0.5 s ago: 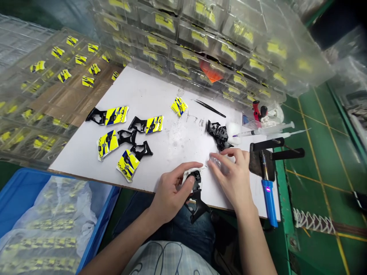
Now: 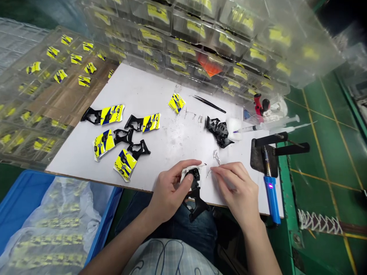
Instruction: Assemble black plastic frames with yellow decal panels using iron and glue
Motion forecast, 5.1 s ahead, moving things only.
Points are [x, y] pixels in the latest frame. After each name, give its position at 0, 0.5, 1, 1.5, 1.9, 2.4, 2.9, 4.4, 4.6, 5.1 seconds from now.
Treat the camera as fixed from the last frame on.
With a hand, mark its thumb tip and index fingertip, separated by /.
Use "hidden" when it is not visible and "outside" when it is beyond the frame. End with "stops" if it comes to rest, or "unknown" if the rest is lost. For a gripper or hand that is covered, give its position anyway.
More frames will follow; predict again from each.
small white plastic insert: [209, 173] [206, 172] [204, 171] [203, 172] stops
right hand: [217, 172]/[211, 170] [208, 174]/[206, 169] [206, 170]/[209, 167] [204, 170]/[208, 170] [201, 170]/[206, 170] [202, 170]/[206, 169] [201, 171]/[202, 175] [202, 174]/[202, 176] [202, 174]/[201, 176] [203, 172]/[201, 171]

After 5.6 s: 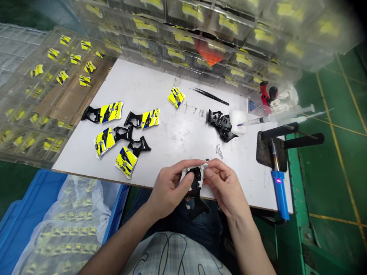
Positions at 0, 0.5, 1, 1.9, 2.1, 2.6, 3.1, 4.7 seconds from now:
black frame with yellow panel: [196, 189] [195, 189] [195, 189] [205, 198] [209, 207] [217, 215] [230, 193] [227, 144]
left hand: [195, 173]/[205, 165] [194, 172]/[203, 164] [193, 171]/[202, 162] [207, 197]/[207, 190] [214, 212]/[223, 200] [229, 220]/[237, 196] [213, 181]/[212, 165] [204, 121]/[203, 120]
right hand: [204, 169]/[204, 170] [203, 168]/[204, 166] [221, 168]/[217, 170] [225, 193]/[205, 191] [226, 207]/[215, 188] [232, 220]/[220, 195] [239, 211]/[225, 191] [250, 151]/[225, 141]

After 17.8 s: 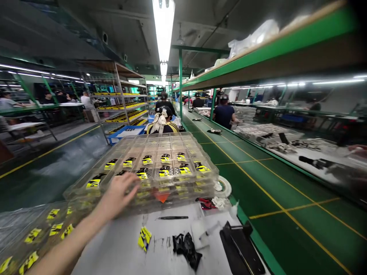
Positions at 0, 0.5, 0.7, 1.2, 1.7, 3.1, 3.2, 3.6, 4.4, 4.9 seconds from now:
black plastic frame: hidden hidden hidden [184, 248] [166, 271] outside outside outside outside outside
yellow decal panel: hidden hidden hidden hidden hidden [44, 257] [47, 243] outside outside outside
left hand: [138, 185]/[140, 183] outside outside [183, 268]/[186, 244] outside/[163, 267] [56, 247]/[50, 247] [56, 242]/[53, 241] outside outside/[162, 271] outside

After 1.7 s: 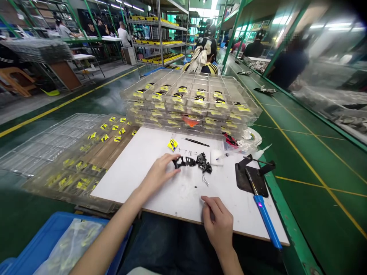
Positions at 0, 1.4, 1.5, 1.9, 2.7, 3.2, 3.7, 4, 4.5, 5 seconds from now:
black plastic frame: [184, 162] [181, 169] [181, 169] [181, 169] [182, 168] [204, 201] [243, 208] [236, 200] [224, 199] [213, 220]
yellow decal panel: hidden [109, 135] [110, 126] [183, 200] [209, 202] [211, 202] [212, 200] [209, 202] [198, 203] [208, 212]
left hand: [181, 168]/[183, 157] [115, 131]/[111, 130] [114, 124]/[112, 125] [179, 195]/[182, 183] [179, 173]/[181, 161] [199, 201]/[204, 197] [211, 211]/[204, 190] [206, 211]/[207, 196] [194, 201]/[197, 209] [199, 212]/[207, 218]

